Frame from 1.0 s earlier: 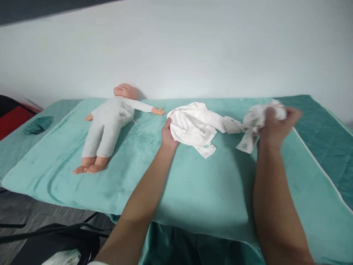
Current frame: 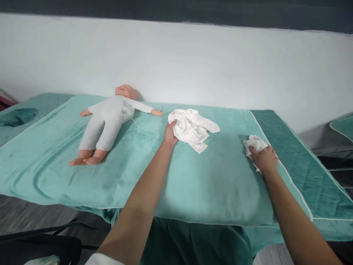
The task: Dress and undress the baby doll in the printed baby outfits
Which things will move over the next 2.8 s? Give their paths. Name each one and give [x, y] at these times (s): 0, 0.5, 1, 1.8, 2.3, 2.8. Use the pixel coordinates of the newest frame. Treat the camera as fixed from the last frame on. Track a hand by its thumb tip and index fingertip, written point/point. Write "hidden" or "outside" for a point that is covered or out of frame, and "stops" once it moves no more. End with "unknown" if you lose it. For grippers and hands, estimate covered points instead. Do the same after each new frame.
white printed baby shirt: [191, 128] [190, 131] [191, 159] [218, 167] [199, 155] [190, 156]
white printed baby pants: [236, 138] [258, 148] [264, 163] stops
left hand: [178, 120]/[177, 115] [186, 111]/[184, 114] [186, 100]/[186, 104] [156, 81]/[168, 84] [168, 130]/[165, 132] [171, 132]/[172, 126]

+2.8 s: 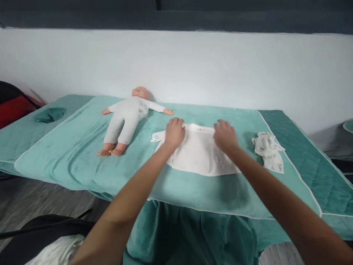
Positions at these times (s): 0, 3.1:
white printed baby shirt: [200, 150] [203, 138]
left hand: [183, 127]/[184, 122] [191, 131]/[187, 126]
right hand: [217, 131]/[215, 127] [175, 208]/[145, 207]

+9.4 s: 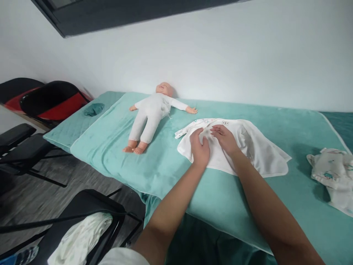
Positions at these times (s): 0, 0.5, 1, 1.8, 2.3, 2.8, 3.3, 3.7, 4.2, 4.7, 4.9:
left hand: [201, 138]/[201, 130] [189, 138]/[183, 127] [178, 127]/[175, 120] [203, 141]/[200, 140] [196, 148]/[196, 150] [207, 151]/[209, 153] [177, 145]/[175, 142] [190, 149]/[194, 145] [202, 155]/[207, 154] stops
right hand: [213, 133]/[213, 129] [202, 130]/[204, 123] [206, 126]/[205, 124] [219, 123]/[221, 122] [214, 129]/[216, 123] [215, 127]/[216, 123] [200, 130]/[200, 120] [201, 131]/[198, 120] [207, 131]/[205, 125] [206, 129]/[207, 122] [205, 134]/[208, 125]

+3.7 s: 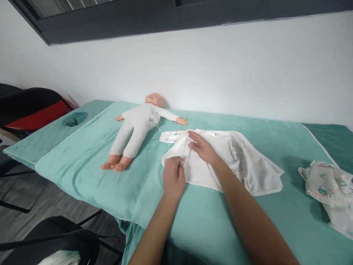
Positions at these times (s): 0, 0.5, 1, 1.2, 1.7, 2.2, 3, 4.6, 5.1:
white printed baby shirt: [222, 158] [225, 158] [224, 158] [224, 158] [224, 158] [220, 162] [218, 162] [240, 164] [240, 164]
baby doll: [140, 122] [140, 122] [140, 122] [140, 122] [140, 122] [140, 122] [140, 122] [143, 123] [190, 132]
left hand: [179, 165]/[183, 161] [192, 171]/[198, 169] [192, 170]/[197, 169] [191, 170]/[196, 168] [194, 153]/[194, 144] [230, 152]/[227, 145] [236, 148]/[237, 137] [130, 116]/[137, 124] [176, 123]/[184, 125]
right hand: [190, 144]/[188, 132] [197, 143]/[195, 137] [196, 141]/[198, 133] [195, 146]/[198, 136] [201, 173]/[196, 158] [254, 150]/[260, 155] [278, 142]/[279, 137] [148, 102]/[153, 101] [193, 99]/[203, 96]

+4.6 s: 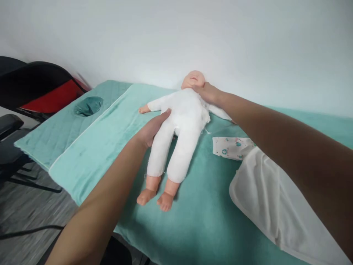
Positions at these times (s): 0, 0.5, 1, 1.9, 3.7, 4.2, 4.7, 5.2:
white printed baby shirt: [273, 195] [273, 195] [273, 195] [288, 200] [302, 202] outside outside outside
baby doll: [183, 119] [351, 173] outside outside outside outside outside outside
left hand: [171, 108]/[178, 121] outside/[325, 149] outside/[327, 168] [267, 158]/[260, 156] [284, 155]/[278, 164] outside outside outside
right hand: [191, 85]/[194, 85] [345, 86]/[340, 80] outside [271, 149]/[275, 140] outside outside unknown

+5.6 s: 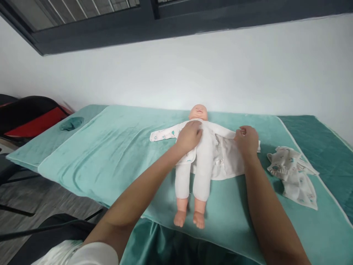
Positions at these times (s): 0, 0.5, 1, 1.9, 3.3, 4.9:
white printed baby shirt: [216, 153] [216, 153] [218, 154] [222, 145] [194, 141] [197, 141]
left hand: [200, 131]/[202, 125] [227, 135]/[232, 133] [218, 127]/[225, 127] [217, 131]/[220, 129] [176, 165]/[178, 156] [179, 136]/[187, 138]
right hand: [238, 131]/[238, 129] [250, 133]/[250, 128] [234, 140]/[242, 141] [251, 123]/[247, 131] [211, 159]/[214, 157] unknown

